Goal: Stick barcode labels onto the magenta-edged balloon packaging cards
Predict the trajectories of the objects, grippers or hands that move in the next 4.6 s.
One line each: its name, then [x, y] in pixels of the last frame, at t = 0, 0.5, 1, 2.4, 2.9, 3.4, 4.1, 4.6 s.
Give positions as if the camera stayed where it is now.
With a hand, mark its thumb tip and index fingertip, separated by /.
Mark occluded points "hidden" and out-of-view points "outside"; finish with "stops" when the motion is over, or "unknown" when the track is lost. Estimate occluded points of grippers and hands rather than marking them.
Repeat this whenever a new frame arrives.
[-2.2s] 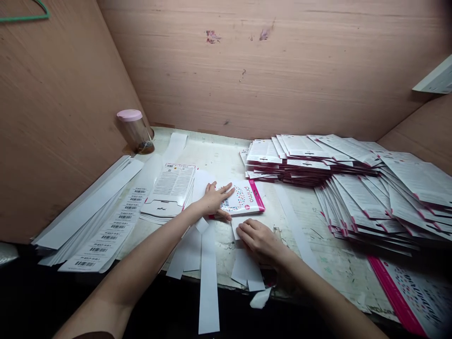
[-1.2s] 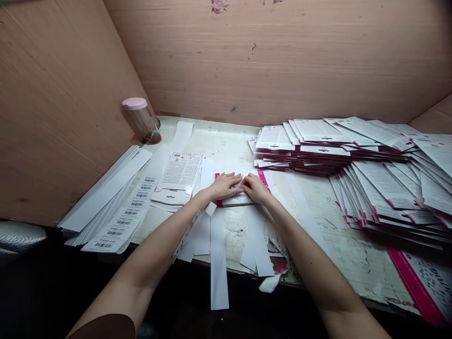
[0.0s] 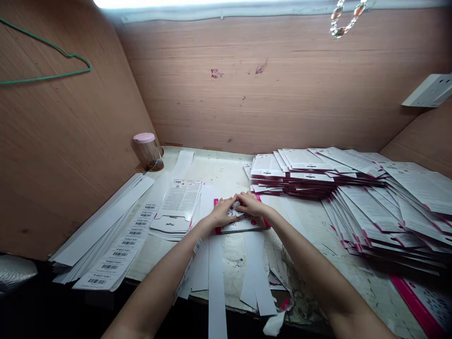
stack of magenta-edged cards: [240, 214] [238, 215] [236, 207] outside stops
stack of magenta-edged cards: hidden hidden hidden outside outside [346, 264] [319, 284] [321, 285]
left hand: [239, 219]/[239, 195] [233, 216]/[237, 194] [253, 193]/[241, 191] unknown
right hand: [237, 207]/[237, 204] [235, 210]/[243, 193] [257, 216]/[285, 201] outside outside [402, 298]/[394, 279] [338, 286]/[328, 269] [332, 282]/[324, 272]

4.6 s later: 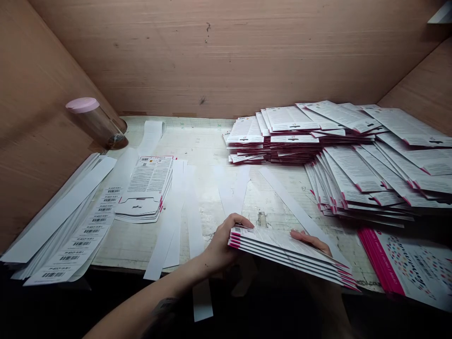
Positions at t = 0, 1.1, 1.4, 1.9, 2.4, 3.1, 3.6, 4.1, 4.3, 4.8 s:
stack of magenta-edged cards: [288, 251] [288, 254] [245, 232] [233, 182] [228, 212] [227, 208] [231, 209] [233, 212] [229, 212] [226, 213]
white paper strip: hidden hidden hidden [242, 259] [242, 259] [246, 255] [244, 255] [241, 247] [235, 219] [231, 220]
left hand: [249, 243]/[249, 229] [244, 259]/[250, 230] [223, 227]/[218, 207] [216, 179]/[206, 167] [226, 243]/[222, 210] [224, 238]/[221, 205] [225, 237]/[229, 199] [228, 243]/[231, 203] [228, 246]/[235, 206] [233, 227]/[225, 185]
right hand: [300, 246]/[295, 236] [301, 254]/[304, 249] [271, 232]/[285, 220] [251, 182]/[261, 178] [237, 189]/[239, 176] [214, 183]/[220, 171] [231, 218]/[225, 216] [242, 262]/[237, 264] [232, 209]/[233, 214] [228, 205]/[232, 207]

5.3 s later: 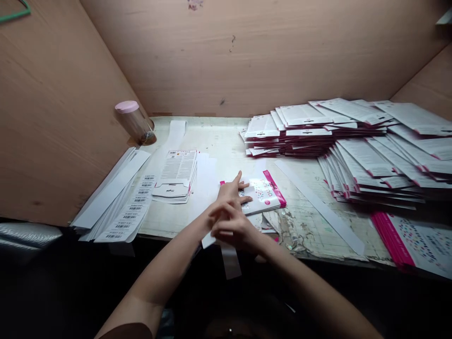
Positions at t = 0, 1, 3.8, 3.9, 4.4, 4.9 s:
stack of magenta-edged cards: [247, 197] [246, 197] hidden [447, 237] stops
stack of magenta-edged cards: hidden hidden hidden [301, 222] [299, 221] [287, 216]
small barcode label: [208, 240] [244, 191] hidden hidden hidden hidden
right hand: [213, 236]/[213, 237] [245, 182]/[252, 176] unknown

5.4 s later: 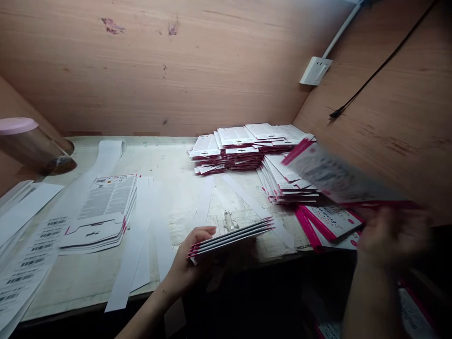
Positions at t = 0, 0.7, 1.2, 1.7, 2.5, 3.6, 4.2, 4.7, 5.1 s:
stack of magenta-edged cards: [232, 240] [202, 213] [203, 218] [202, 220] [204, 219] hidden [204, 218] [201, 219] [200, 220]
single magenta-edged card: [343, 179] [318, 167] stops
white paper strip: hidden [190, 264] [190, 264] [193, 261] [204, 247] hidden [205, 217] [203, 221] [200, 221]
small barcode label: hidden [106, 326] hidden hidden hidden hidden [183, 256] [200, 212] hidden
left hand: [215, 254]/[213, 240] [189, 210]/[179, 196] [186, 246]/[198, 212] [188, 243]/[199, 201] [188, 246]/[205, 207] unknown
right hand: [374, 207]/[375, 199] [221, 211]/[229, 205] [210, 191]/[214, 183] [202, 202]/[198, 193] [203, 258]/[195, 261] [153, 263]/[149, 245] [186, 251]/[187, 253] [204, 205]/[208, 194] [203, 249]/[200, 233]

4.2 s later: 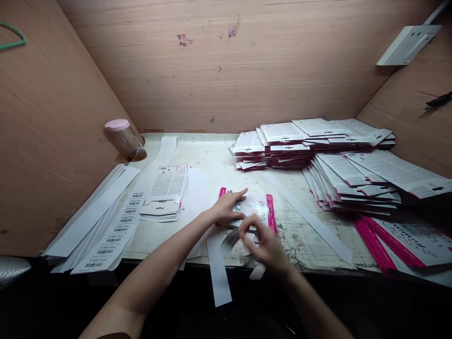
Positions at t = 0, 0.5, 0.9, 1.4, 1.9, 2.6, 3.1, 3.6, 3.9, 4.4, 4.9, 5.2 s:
stack of magenta-edged cards: [247, 210] [245, 211] [242, 211] [279, 218] [419, 237] stops
stack of magenta-edged cards: hidden hidden hidden hidden hidden [372, 163] [350, 183] [316, 213] [288, 227] [293, 243] [317, 227] [251, 200]
white paper strip: [246, 210] [243, 214] [240, 213] [280, 220] [424, 238] hidden hidden hidden hidden hidden hidden hidden
white paper strip: [218, 270] [218, 270] [218, 270] [218, 270] [218, 270] [218, 270] [218, 270] [218, 270] [218, 270] [218, 270] [231, 218] [220, 247]
small barcode label: [232, 239] [241, 204] hidden hidden hidden hidden hidden hidden hidden hidden hidden hidden
left hand: [245, 217]/[248, 188] [247, 221]/[247, 185] [244, 213]/[246, 199] [285, 198]/[273, 192] [262, 231]/[258, 214] [233, 237]/[233, 215] [247, 235]/[252, 215] [268, 231]/[236, 184] [247, 216]/[244, 209] [263, 239]/[256, 214] [244, 264]/[244, 227] [233, 268]/[229, 235]
right hand: [237, 235]/[238, 237] [246, 198]/[249, 189] [246, 239]/[243, 223] [319, 242]/[318, 229] [435, 236]/outside [387, 185]/[380, 166] unknown

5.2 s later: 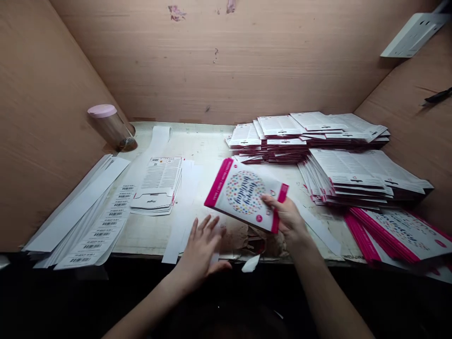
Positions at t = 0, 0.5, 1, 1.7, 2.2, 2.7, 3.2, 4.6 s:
stack of magenta-edged cards: [246, 194] [228, 204] [228, 207] [224, 204] [226, 204] stops
white paper strip: [213, 240] [214, 250] [219, 248] [216, 246] [217, 214] [222, 209] stops
left hand: [227, 260]/[223, 228] [216, 235]/[226, 199] [218, 234]/[226, 199] [222, 226]/[227, 190] [219, 204]/[228, 192] [215, 199]/[225, 199] [215, 198]/[223, 198] [220, 208]/[223, 185]

